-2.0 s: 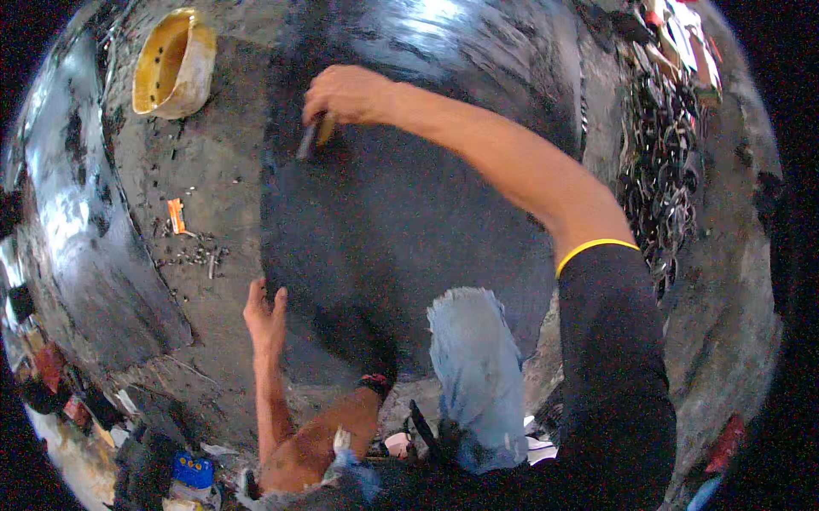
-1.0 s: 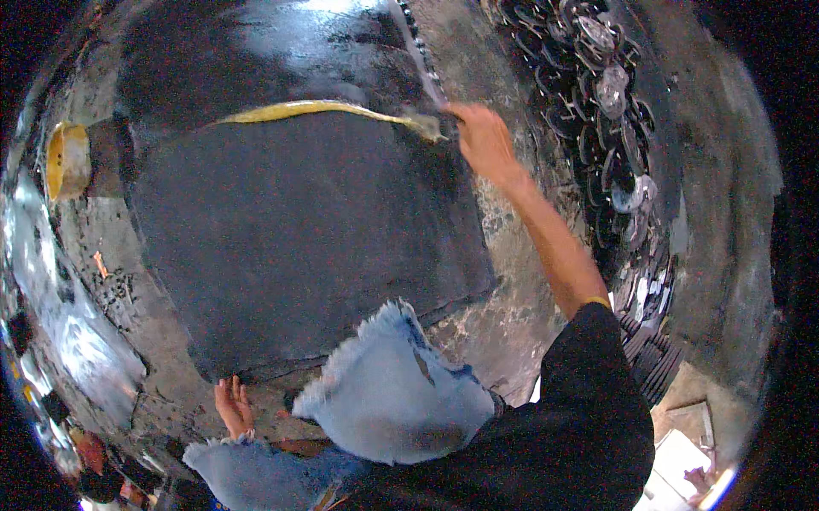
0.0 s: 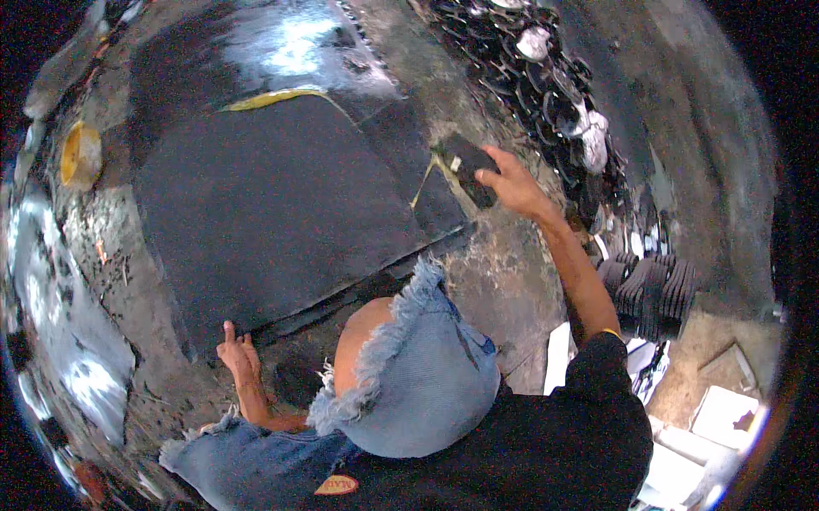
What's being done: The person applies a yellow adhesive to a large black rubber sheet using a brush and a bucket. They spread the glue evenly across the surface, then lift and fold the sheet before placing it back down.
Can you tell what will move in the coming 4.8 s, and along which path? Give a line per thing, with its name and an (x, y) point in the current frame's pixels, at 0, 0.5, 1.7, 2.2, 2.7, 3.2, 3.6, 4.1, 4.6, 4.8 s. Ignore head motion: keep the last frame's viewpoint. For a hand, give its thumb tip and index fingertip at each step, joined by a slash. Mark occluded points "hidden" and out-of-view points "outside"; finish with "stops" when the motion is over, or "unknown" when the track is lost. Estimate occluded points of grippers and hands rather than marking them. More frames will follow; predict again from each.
flat black glue spreader: (466, 169) (425, 153) (188, 153) (400, 191) (441, 191) (387, 209) (310, 125) (153, 172) (166, 211) (209, 187)
left hand: (225, 326)/(230, 334) (193, 341)/(194, 334) (208, 341)/(207, 339) (195, 330)/(194, 331) (196, 325)/(198, 323) (196, 331)/(196, 328) (202, 335)/(205, 334) (212, 330)/(213, 333) (222, 332)/(225, 333) (214, 329)/(215, 329)
right hand: (476, 172)/(471, 156) (420, 159)/(431, 155) (199, 133)/(184, 142) (430, 180)/(408, 179) (460, 200)/(451, 185) (394, 232)/(402, 218) (306, 141)/(321, 135) (161, 177)/(159, 165) (178, 186)/(169, 194) (224, 167)/(211, 175)

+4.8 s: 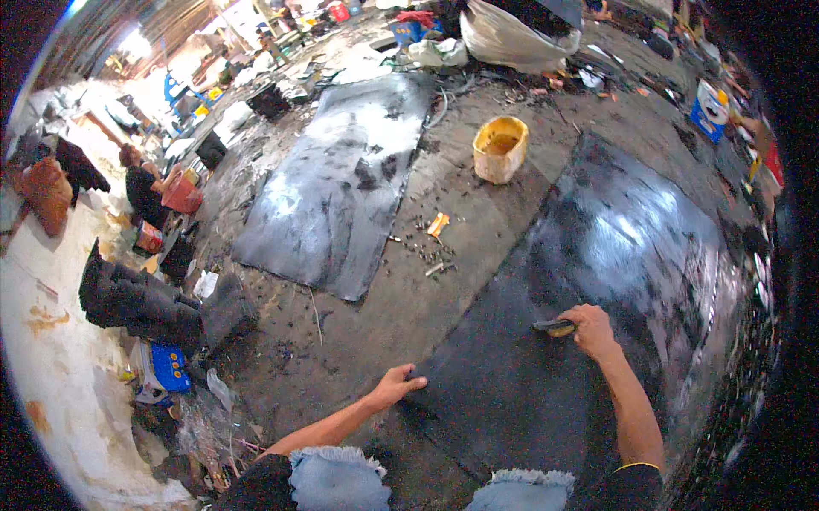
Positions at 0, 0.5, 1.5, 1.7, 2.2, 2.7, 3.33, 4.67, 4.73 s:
flat black glue spreader: (554, 326) (569, 454) (566, 323) (554, 389) (574, 446) (550, 301) (523, 460) (536, 378) (538, 360)
large black rubber sheet: (582, 307) (582, 307) (582, 307) (582, 307) (582, 307) (582, 307) (582, 307) (569, 328) (570, 323)
left hand: (428, 382)/(424, 377) (420, 367)/(417, 356) (423, 372)/(421, 367) (421, 373)/(419, 367) (427, 372)/(422, 361) (428, 375)/(422, 371) (432, 376)/(430, 371) (425, 385)/(427, 386) (419, 387)/(421, 390)
right hand: (576, 331)/(565, 322) (589, 470)/(583, 456) (584, 336)/(573, 322) (578, 403)/(571, 391) (579, 464)/(589, 445) (567, 305)/(563, 293) (528, 477)/(532, 463) (531, 417)/(539, 404) (539, 378)/(535, 365)

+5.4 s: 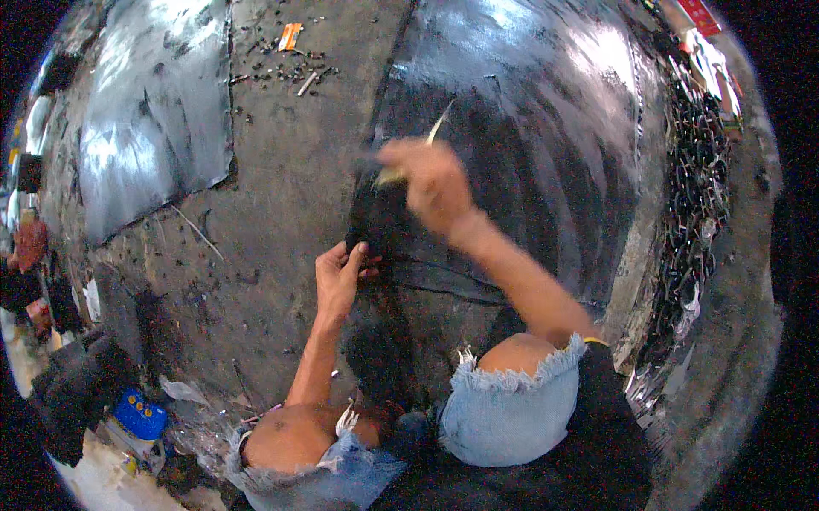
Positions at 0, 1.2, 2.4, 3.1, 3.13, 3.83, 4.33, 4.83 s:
flat black glue spreader: (384, 162) (464, 134) (518, 122) (622, 239) (630, 221) (580, 204) (582, 293) outside
large black rubber sheet: (505, 102) (521, 136) stops
left hand: (365, 245)/(371, 245) (291, 229)/(274, 212) (277, 223)/(263, 207) (262, 227)/(248, 211) (260, 227)/(246, 211) (258, 244)/(248, 219) (266, 226)/(256, 206) (263, 87)/(252, 80)
right hand: (403, 170)/(386, 154) (480, 134)/(476, 117) (534, 125)/(527, 114) (624, 259)/(623, 247) (634, 244)/(629, 231) (598, 206)/(586, 194) (594, 302)/(592, 287) outside

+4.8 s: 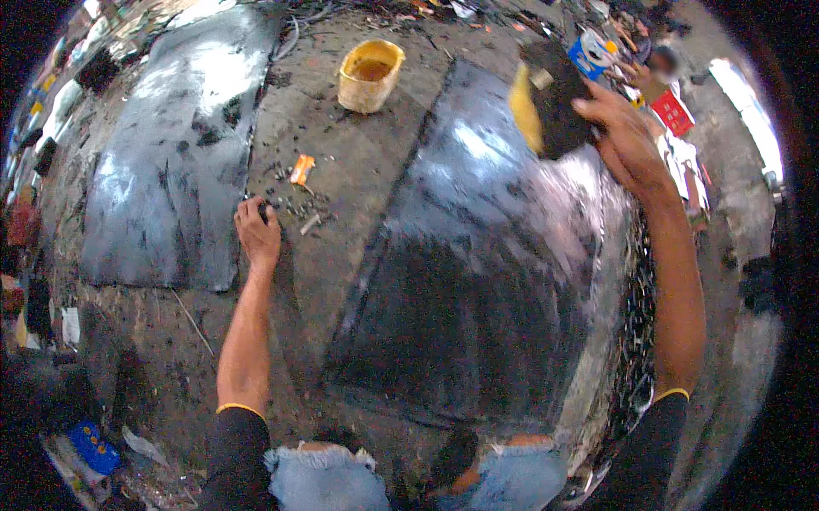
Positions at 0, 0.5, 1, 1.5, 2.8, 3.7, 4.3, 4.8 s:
flat black glue spreader: (552, 100) (386, 76) stops
large black rubber sheet: (480, 243) (480, 243) (480, 243) (480, 243) (606, 213) hidden hidden outside
left hand: (275, 210)/(267, 200) (287, 213)/(272, 199) (282, 208)/(271, 195) (280, 319)/(275, 306) outside unknown
right hand: (579, 114)/(561, 88) (412, 74)/(397, 67) (410, 100)/(406, 85) (584, 437)/(582, 436) (746, 339)/(734, 351) unknown

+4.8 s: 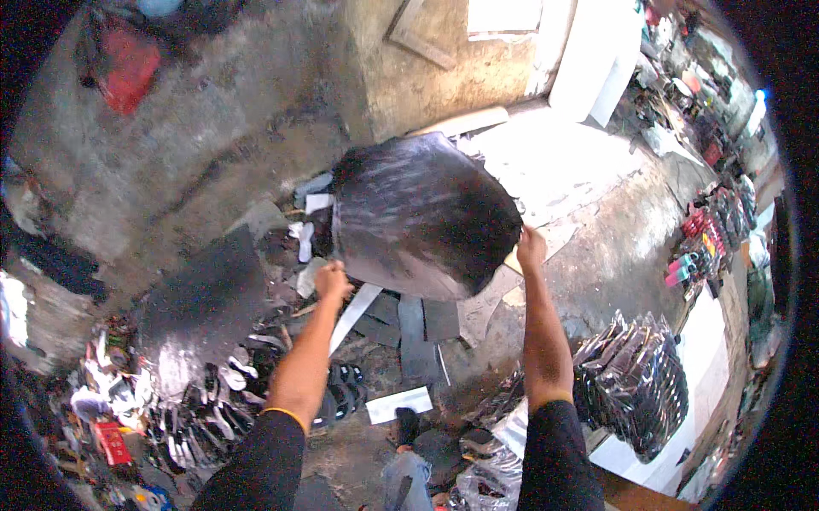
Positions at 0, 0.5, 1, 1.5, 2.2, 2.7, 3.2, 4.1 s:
large black rubber sheet: (422, 215) (419, 257) (419, 257) (419, 257) hidden hidden hidden hidden
left hand: (338, 260)/(341, 269) (440, 398)/(439, 396) (249, 502)/(269, 508) unknown
right hand: (523, 226)/(524, 227) (489, 461)/(505, 454) (270, 502)/(274, 479) outside outside outside/(231, 509) outside outside

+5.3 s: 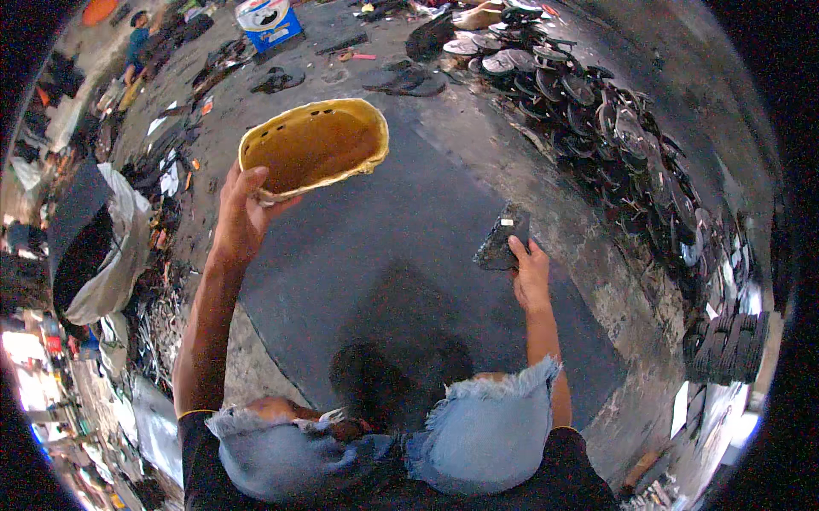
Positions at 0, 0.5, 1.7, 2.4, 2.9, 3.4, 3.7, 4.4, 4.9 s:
flat black glue spreader: (504, 238) (487, 186) (467, 122) (456, 221) (403, 210) (542, 278) (587, 271) (468, 176) (405, 114)
yellow glue bucket: (312, 148) (343, 126) (361, 118) (256, 159) (198, 364) stops
left hand: (258, 170)/(265, 149) (303, 134)/(279, 103) (300, 127)/(325, 112) (206, 223)/(228, 200) (256, 402)/(260, 399) (260, 364)/(266, 356) (261, 267)/(253, 254) (265, 262)/(248, 252) (266, 260)/(249, 250)
right hand: (515, 238)/(513, 233) (492, 192)/(498, 183) (462, 136)/(473, 123) (480, 229)/(465, 218) (416, 192)/(401, 189) (573, 281)/(561, 259) (587, 278)/(602, 273) (459, 178)/(479, 175) (399, 121)/(413, 113)

